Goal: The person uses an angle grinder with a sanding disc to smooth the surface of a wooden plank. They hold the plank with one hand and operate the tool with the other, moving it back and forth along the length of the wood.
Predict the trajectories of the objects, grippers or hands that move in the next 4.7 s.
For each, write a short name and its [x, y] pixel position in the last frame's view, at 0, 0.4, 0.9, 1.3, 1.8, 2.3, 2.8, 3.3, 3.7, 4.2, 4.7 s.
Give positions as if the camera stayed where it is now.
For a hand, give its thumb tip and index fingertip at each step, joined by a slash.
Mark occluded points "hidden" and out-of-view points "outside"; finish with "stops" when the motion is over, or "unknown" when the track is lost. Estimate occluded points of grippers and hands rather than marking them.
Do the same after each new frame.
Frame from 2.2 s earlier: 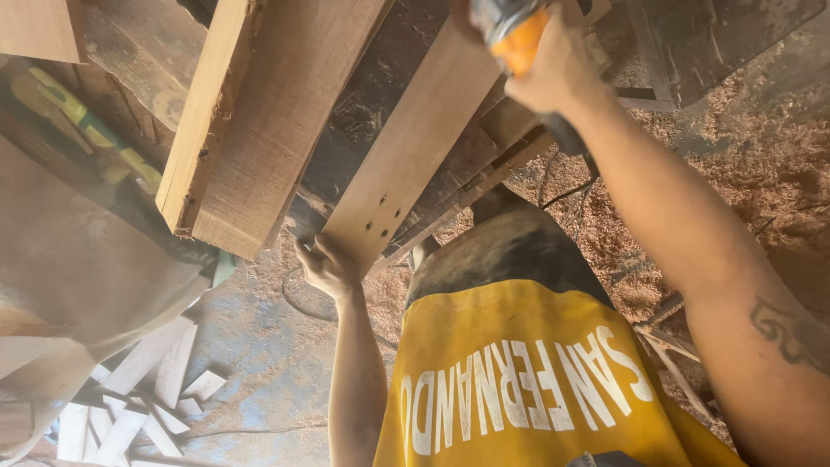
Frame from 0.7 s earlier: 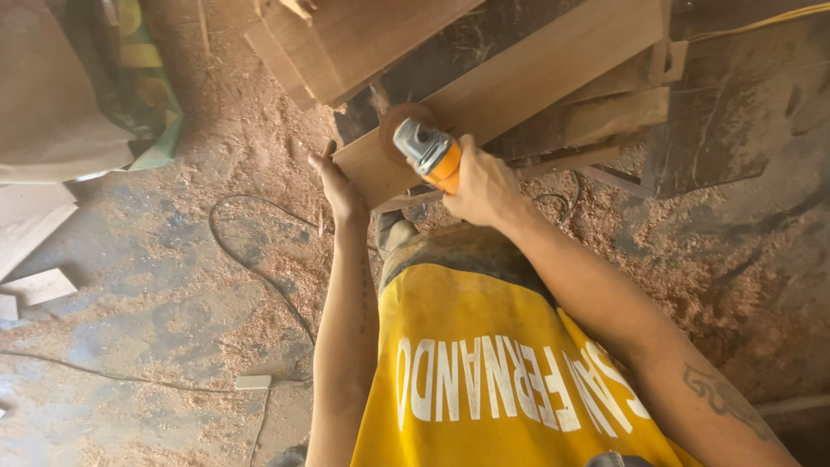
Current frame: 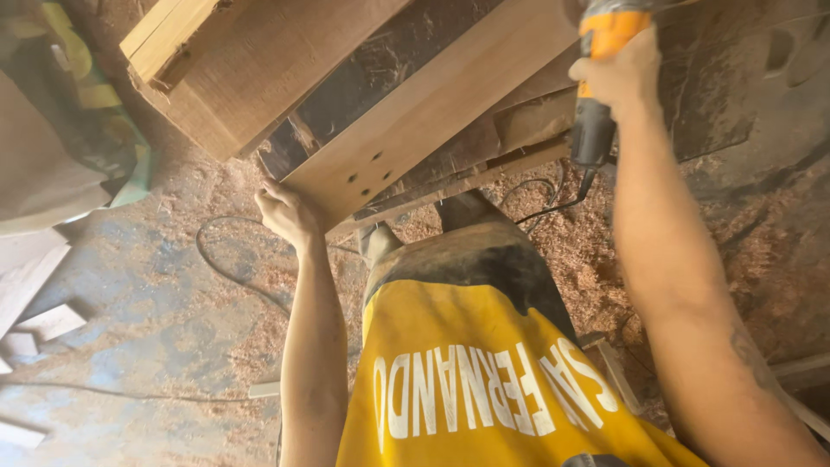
orange angle grinder with sanding disc: [610, 45] [511, 116] [402, 188] [399, 203] [581, 116] [659, 133] [604, 169] [453, 193] [371, 231] [431, 212] [598, 109]
light wooden plank with four dark holes: [434, 101] [424, 105] [456, 89] [442, 88] [460, 96] [438, 90] [462, 80] [450, 100] [422, 119] [435, 107] [463, 95]
left hand: [265, 180]/[278, 188] [262, 182]/[267, 178] [280, 170]/[298, 160] [287, 184]/[289, 170] [311, 193]/[294, 166] [321, 201]/[295, 183] [329, 184]/[314, 175] [328, 183]/[325, 171] [333, 180]/[323, 178] [329, 190]/[321, 172] [331, 178]/[336, 166]
right hand: [579, 72]/[628, 28] [496, 144]/[534, 92] [408, 214]/[416, 172] [415, 228]/[419, 186] [563, 142]/[604, 99] [629, 137]/[661, 110] [563, 192]/[587, 155] [437, 229]/[436, 182] [376, 262]/[375, 207] [428, 244]/[442, 192] [570, 152]/[614, 93]

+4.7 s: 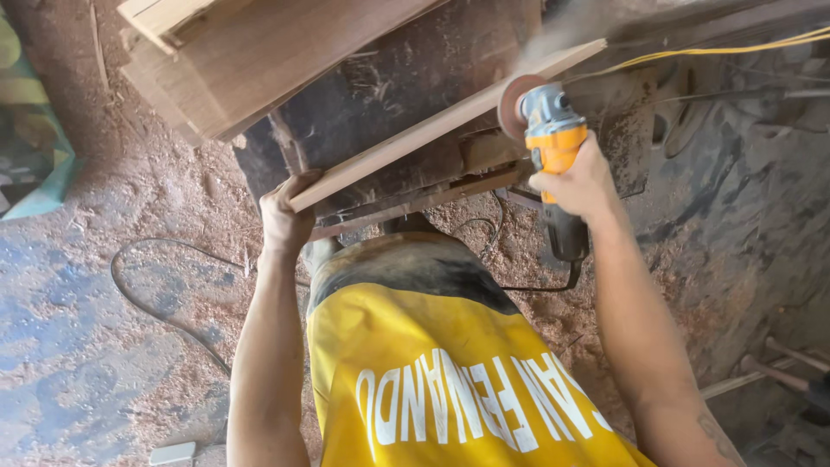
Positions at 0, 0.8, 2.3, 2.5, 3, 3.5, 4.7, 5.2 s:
orange angle grinder with sanding disc: [558, 145] [562, 120] [576, 132] [628, 90] [549, 160] [385, 248] [638, 114] [555, 162]
light wooden plank with four dark holes: [447, 121] [456, 115] [451, 122] [448, 115] [451, 117] [436, 130] [450, 138] [466, 106]
left hand: [310, 184]/[319, 172] [311, 184]/[321, 172] [312, 188]/[319, 175] [310, 188]/[316, 177] [316, 200]/[311, 182] [310, 197]/[314, 181] [308, 196]/[318, 189] [320, 197]/[321, 177]
right hand: [536, 178]/[569, 135] [539, 148]/[570, 109] [550, 164]/[586, 122] [597, 119]/[614, 93] [520, 189]/[544, 133] [384, 284]/[392, 225] [610, 137]/[622, 113] [520, 188]/[549, 144]

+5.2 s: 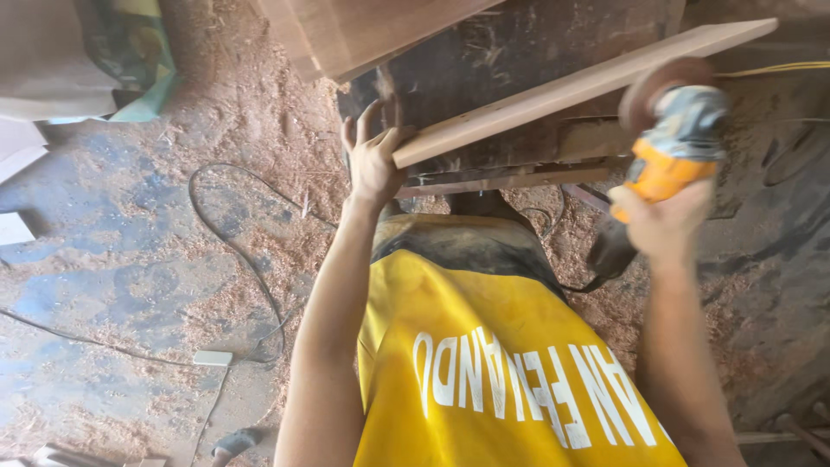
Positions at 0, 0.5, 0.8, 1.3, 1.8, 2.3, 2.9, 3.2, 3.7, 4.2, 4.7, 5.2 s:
orange angle grinder with sanding disc: [668, 169] [461, 210] [443, 218] [582, 186] [785, 125] [722, 191] [665, 231] [636, 235] [548, 219] [453, 200] [504, 191] [658, 123]
light wooden plank with four dark holes: [584, 88] [571, 69] [570, 74] [582, 84] [581, 95] [521, 125] [539, 122] [540, 93] [525, 71] [526, 71] [534, 66] [553, 73]
left hand: [406, 152]/[413, 131] [414, 145]/[411, 124] [413, 137]/[416, 119] [417, 141]/[422, 122] [417, 133]/[427, 123] [388, 224]/[390, 211] [387, 207]/[392, 170] [377, 169]/[395, 143] [389, 141]/[387, 125] [386, 145]/[390, 123] [378, 143]/[395, 122] [389, 149]/[406, 126]
right hand: [619, 188]/[667, 148] [440, 227]/[473, 181] [427, 235]/[460, 186] [548, 201]/[591, 170] [747, 131]/[782, 121] [688, 194]/[707, 182] [633, 235]/[659, 215] [601, 241]/[625, 221] [513, 239]/[547, 193] [435, 231]/[462, 182] [481, 217]/[517, 171] [621, 152]/[672, 110]

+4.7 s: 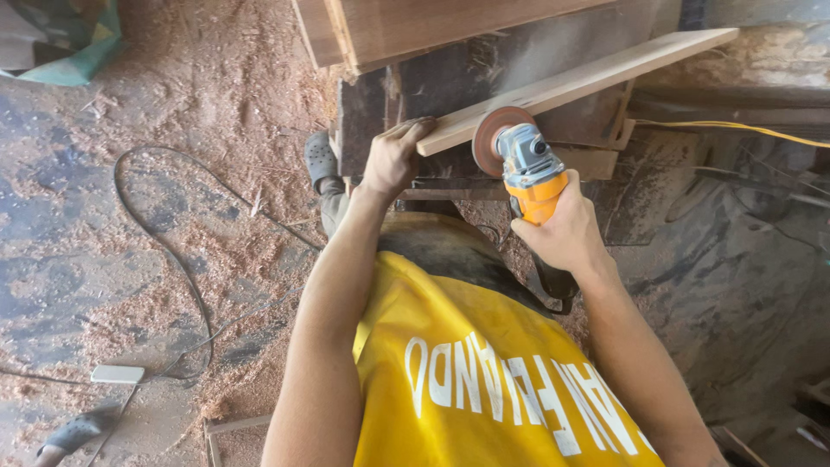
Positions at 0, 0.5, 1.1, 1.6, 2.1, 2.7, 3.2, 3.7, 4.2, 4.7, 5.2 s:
orange angle grinder with sanding disc: [539, 195] [661, 147] [765, 88] [620, 147] [526, 197] [574, 191] [759, 130] [691, 180] [526, 232] [560, 229] [713, 166]
light wooden plank with four dark holes: [577, 83] [582, 92] [588, 88] [607, 82] [603, 101] [606, 103] [590, 107] [615, 115] [605, 111] [600, 110] [587, 124]
left hand: [409, 140]/[432, 120] [419, 147]/[443, 125] [426, 146]/[454, 123] [422, 147]/[451, 121] [426, 144]/[453, 122] [430, 141]/[457, 119] [437, 140]/[464, 124] [444, 155]/[458, 136] [441, 151]/[455, 129] [439, 149]/[450, 130] [440, 143]/[452, 129]
right hand: [516, 218]/[552, 177] [630, 169]/[671, 137] [731, 98]/[751, 81] [595, 171]/[632, 133] [509, 222]/[544, 183] [554, 217]/[592, 179] [725, 142]/[754, 117] [654, 197]/[701, 156] [512, 260]/[541, 211] [545, 254]/[579, 211] [683, 184]/[712, 159]

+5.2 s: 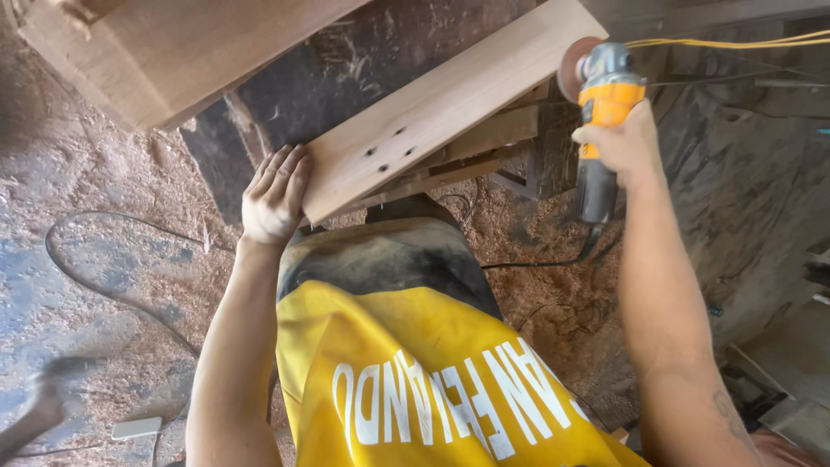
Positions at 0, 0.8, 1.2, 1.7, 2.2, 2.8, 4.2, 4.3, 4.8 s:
orange angle grinder with sanding disc: [607, 106] [466, 191] [367, 230] [433, 194] [613, 84] [660, 76] [550, 217] [550, 225] [559, 186]
light wooden plank with four dark holes: [447, 106] [322, 123] [283, 146] [322, 137] [540, 60] [555, 59] hidden outside hidden
left hand: [297, 174]/[304, 156] [297, 154]/[297, 135] [317, 167]/[295, 136] [284, 157]/[300, 138] [286, 171]/[307, 145] [298, 198]/[283, 172] outside outside outside
right hand: [580, 135]/[606, 97] [434, 212]/[469, 168] [351, 251]/[377, 200] [407, 217]/[440, 173] [579, 99]/[607, 70] [632, 87]/[647, 66] [528, 219]/[542, 206] [529, 227]/[547, 207] [532, 191]/[563, 159]

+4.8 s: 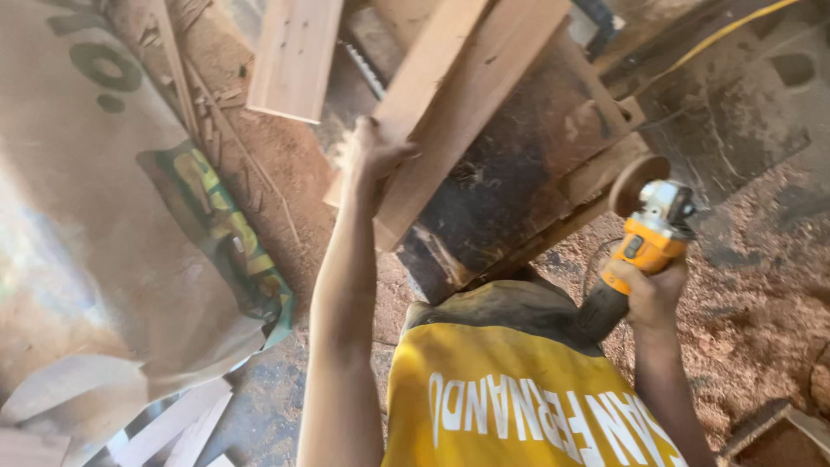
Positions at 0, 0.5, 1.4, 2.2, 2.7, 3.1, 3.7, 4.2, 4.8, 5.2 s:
orange angle grinder with sanding disc: [645, 249] [676, 224] [683, 237] [563, 207] [498, 215] [572, 156] [616, 130] [535, 200] [634, 133] [501, 213]
brown wooden plank with rough edge: [418, 88] [516, 136] [497, 193] [484, 179] [493, 170] [483, 178] [486, 180] [494, 169] [487, 168] [476, 160]
left hand: [416, 155]/[371, 127] [438, 247]/[406, 185] [446, 278]/[412, 233] [424, 249]/[403, 224] [408, 233]/[385, 216] [409, 235]/[384, 218] [412, 234]/[389, 215] [405, 233]/[384, 212] stops
right hand: [617, 260]/[640, 225] [649, 237]/[669, 207] [661, 245]/[674, 220] [538, 231]/[551, 204] [491, 232]/[506, 201] [555, 178]/[576, 148] [589, 149]/[607, 129] [530, 220]/[548, 189] [611, 151]/[623, 130] [506, 232]/[518, 202]

